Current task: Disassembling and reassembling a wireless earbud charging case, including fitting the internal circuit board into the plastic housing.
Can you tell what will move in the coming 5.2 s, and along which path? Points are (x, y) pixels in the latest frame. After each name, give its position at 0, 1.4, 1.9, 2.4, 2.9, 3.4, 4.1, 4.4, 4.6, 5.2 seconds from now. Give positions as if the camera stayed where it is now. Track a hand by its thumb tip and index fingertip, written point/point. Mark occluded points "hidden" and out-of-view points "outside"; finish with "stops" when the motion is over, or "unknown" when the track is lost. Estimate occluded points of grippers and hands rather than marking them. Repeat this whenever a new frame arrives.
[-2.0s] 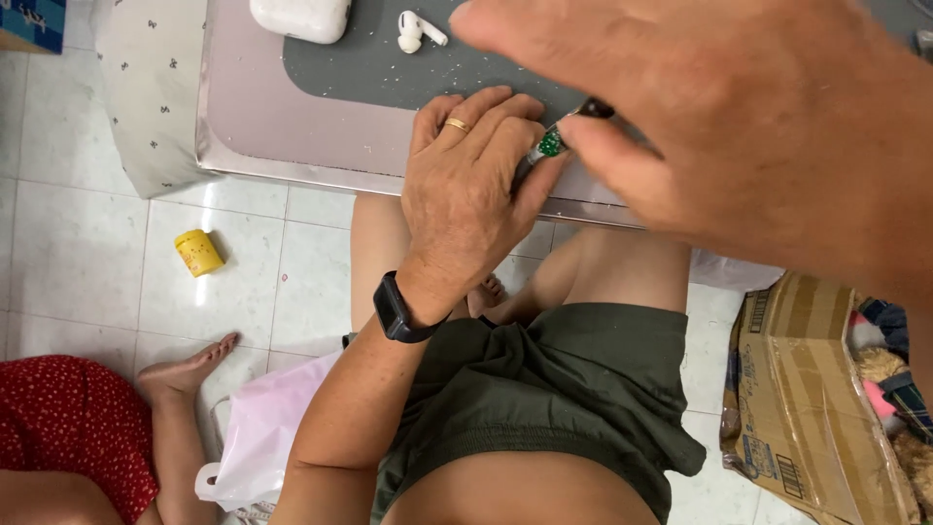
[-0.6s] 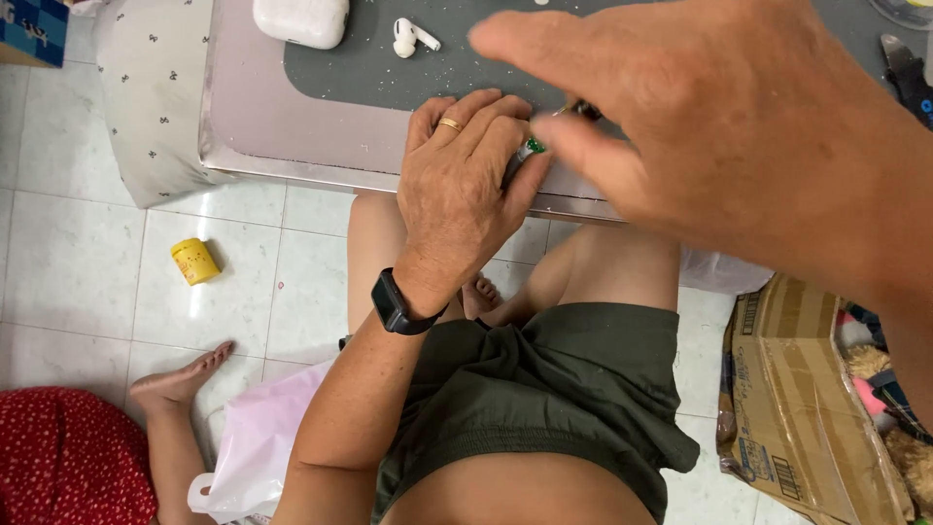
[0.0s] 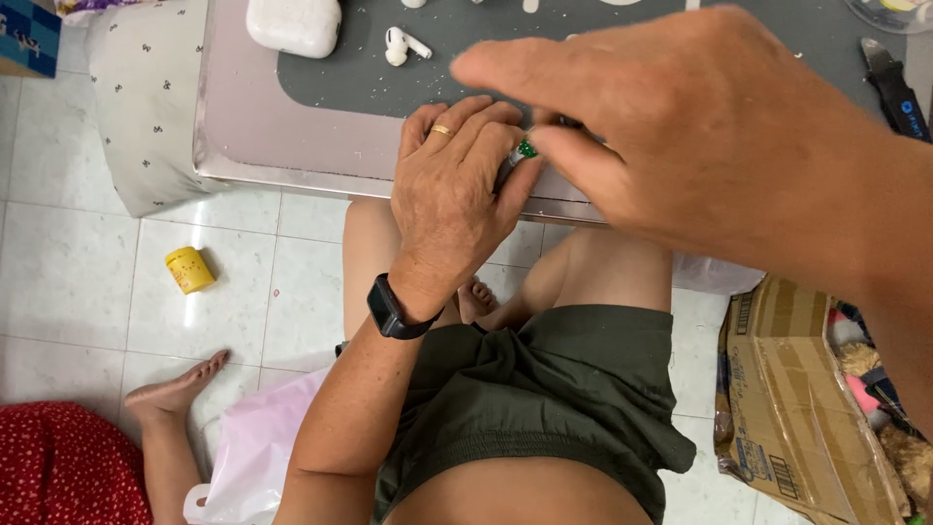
black precision screwdriver: (566, 121) (564, 118) (589, 97) (577, 116) (565, 116) (573, 113) (589, 110) (585, 104) (590, 102) (586, 109)
right hand: (534, 113)/(524, 82) (561, 121)/(485, 84) (559, 99)/(513, 61) (543, 104)/(509, 48) (566, 98)/(496, 57) (548, 109)/(483, 55) (557, 92)/(514, 43) (540, 97)/(520, 50) (594, 80)/(501, 22) (561, 95)/(504, 48)

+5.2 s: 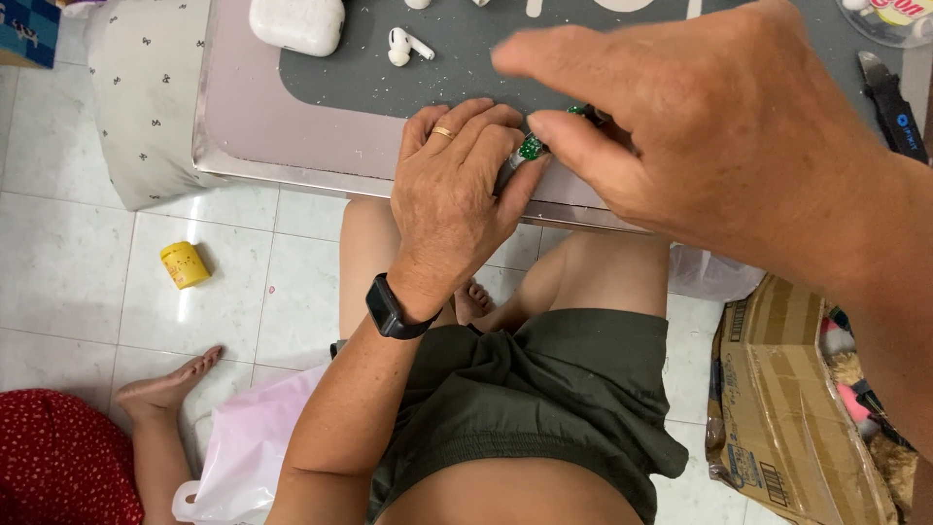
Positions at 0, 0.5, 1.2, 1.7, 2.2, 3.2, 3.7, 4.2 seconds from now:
left hand: (543, 143)/(515, 148) (544, 143)/(528, 130) stops
right hand: (568, 101)/(513, 52) (571, 133)/(495, 85) (585, 92)/(514, 44) (581, 96)/(530, 61) (599, 93)/(517, 56) (574, 103)/(527, 78) (572, 117)/(516, 59) (571, 120)/(537, 63)

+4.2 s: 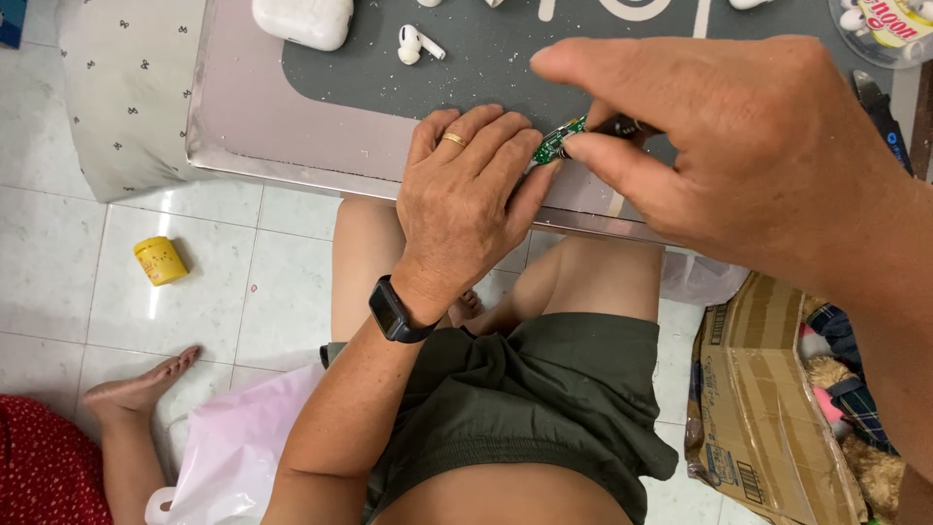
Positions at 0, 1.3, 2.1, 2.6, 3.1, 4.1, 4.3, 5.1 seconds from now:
black precision screwdriver: (612, 128) (724, 116) (639, 115) stops
white inner frame with green circuit board: (550, 146) (557, 120) (501, 88) (471, 58) (527, 89) (560, 147) stops
white charging case outer shell: (494, 3) (494, 3) (494, 3) (494, 3) (494, 3) (494, 3) outside (498, 39)
left hand: (556, 151)/(535, 140) (530, 136)/(528, 113) (489, 105)/(478, 56) (425, 84)/(435, 36) (509, 137)/(493, 64) (533, 53)/outside outside (513, 55)/outside
right hand: (586, 129)/(556, 71) (713, 110)/(747, 81) (713, 147)/(701, 150) unknown

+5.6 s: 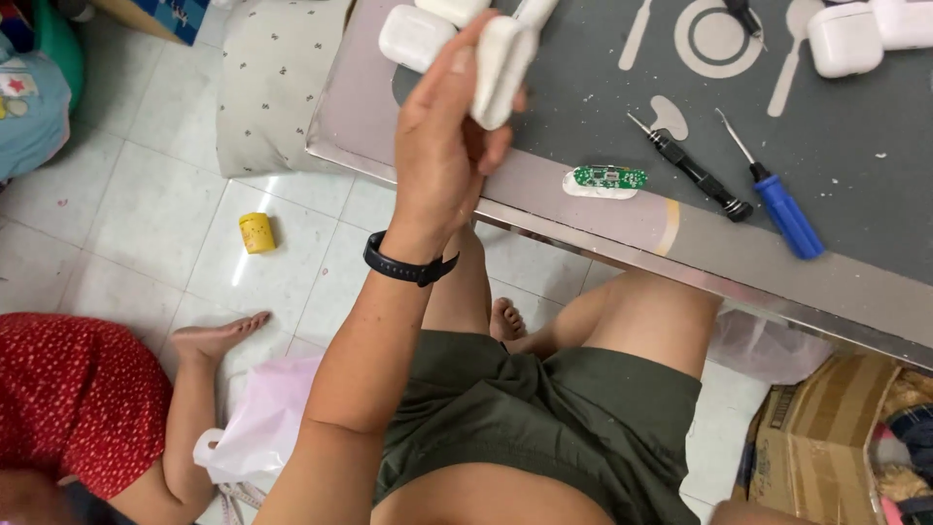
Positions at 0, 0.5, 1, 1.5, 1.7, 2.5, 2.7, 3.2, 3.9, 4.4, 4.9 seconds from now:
white inner frame with green circuit board: (605, 181) (605, 181) (607, 181) (615, 183) (618, 190) (613, 189) (625, 168) (644, 155) (662, 170) (662, 171) (662, 154)
white charging case outer shell: (500, 70) (461, 74) (505, 75) (603, 152) (614, 164) (608, 166) (611, 130) (620, 113) (640, 137) (647, 138) (636, 146)
left hand: (454, 56)/(486, 16) (425, 55)/(464, 17) (483, 70)/(496, 36) (597, 177)/(609, 123) (602, 183)/(625, 134) (578, 187)/(629, 136) (600, 168)/(619, 103) (617, 162)/(629, 93) (641, 166)/(648, 114) (638, 176)/(651, 100) (661, 163)/(653, 133)

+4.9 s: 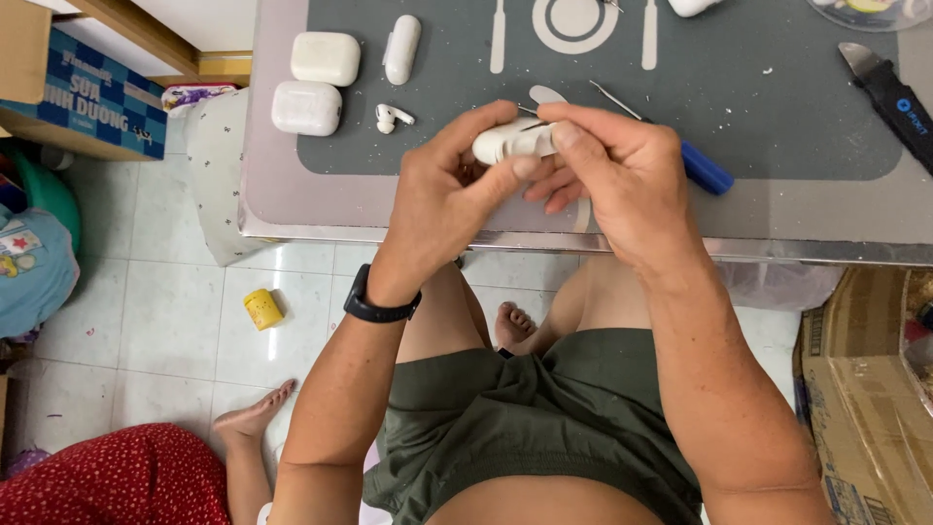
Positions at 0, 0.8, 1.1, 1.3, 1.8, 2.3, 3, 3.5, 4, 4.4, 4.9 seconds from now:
white inner frame with green circuit board: (535, 141) (531, 137) (535, 132) (527, 142) (534, 151) (554, 142) (562, 137) (566, 135) (562, 136) stops
white charging case outer shell: (507, 143) (512, 154) (515, 147) (502, 150) (509, 155) (481, 120) (480, 127) (471, 112) (498, 131) (488, 126) (503, 140)
left hand: (527, 152)/(521, 126) (524, 166)/(524, 115) (514, 162)/(522, 118) (502, 158)/(505, 100) (508, 162)/(502, 100) (484, 147)/(454, 75) (483, 155)/(476, 105) (458, 157)/(465, 95) (493, 166)/(471, 93) (466, 154)/(470, 75) (508, 178)/(502, 106)
right hand: (557, 133)/(535, 113) (564, 148)/(551, 137) (558, 155)/(548, 158) (540, 176)/(534, 175) (532, 182)/(530, 181) (566, 161)/(561, 169) (578, 157)/(571, 161) (579, 156)/(574, 158) (574, 156)/(569, 158) (575, 157)/(569, 159) (570, 164)/(567, 164)

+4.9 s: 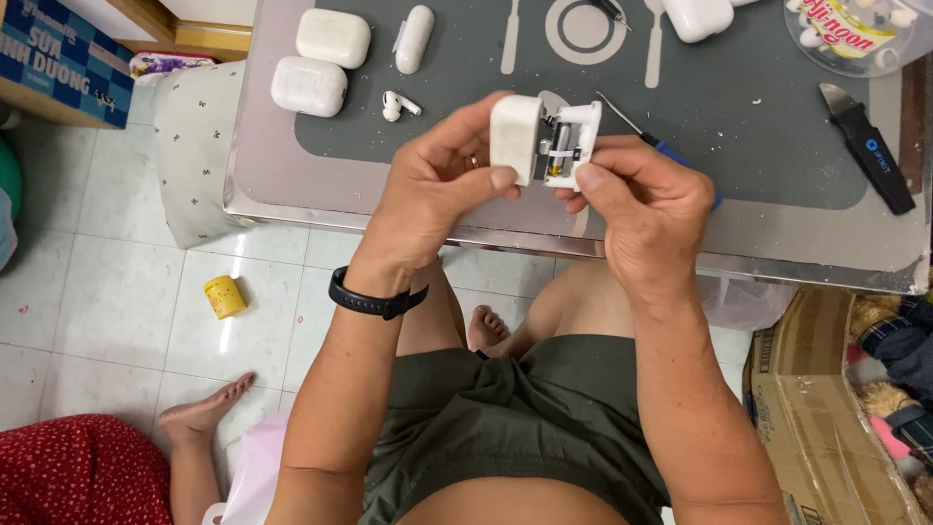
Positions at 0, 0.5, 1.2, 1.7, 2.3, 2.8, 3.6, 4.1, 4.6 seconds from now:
white inner frame with green circuit board: (569, 144) (560, 150) (548, 150) (544, 144) (521, 173) (538, 180) hidden hidden (536, 167)
white charging case outer shell: (515, 140) (526, 146) (525, 148) (525, 143) (520, 150) (535, 156) (530, 151) (534, 156) (516, 165)
left hand: (517, 177)/(516, 106) (529, 182)/(532, 126) (530, 180)/(518, 95) (517, 168)/(518, 86) (515, 173)/(516, 112) (525, 188)/(527, 129) (542, 166)/(516, 150) (522, 159)/(510, 103) (509, 159)/(513, 125)
right hand: (578, 170)/(575, 169) (562, 176)/(564, 175) (551, 174)/(543, 168) (535, 189)/(538, 160) (554, 177)/(561, 147) (561, 179)/(572, 134) (558, 157)/(557, 114) (550, 163)/(553, 114) (557, 164)/(536, 127)

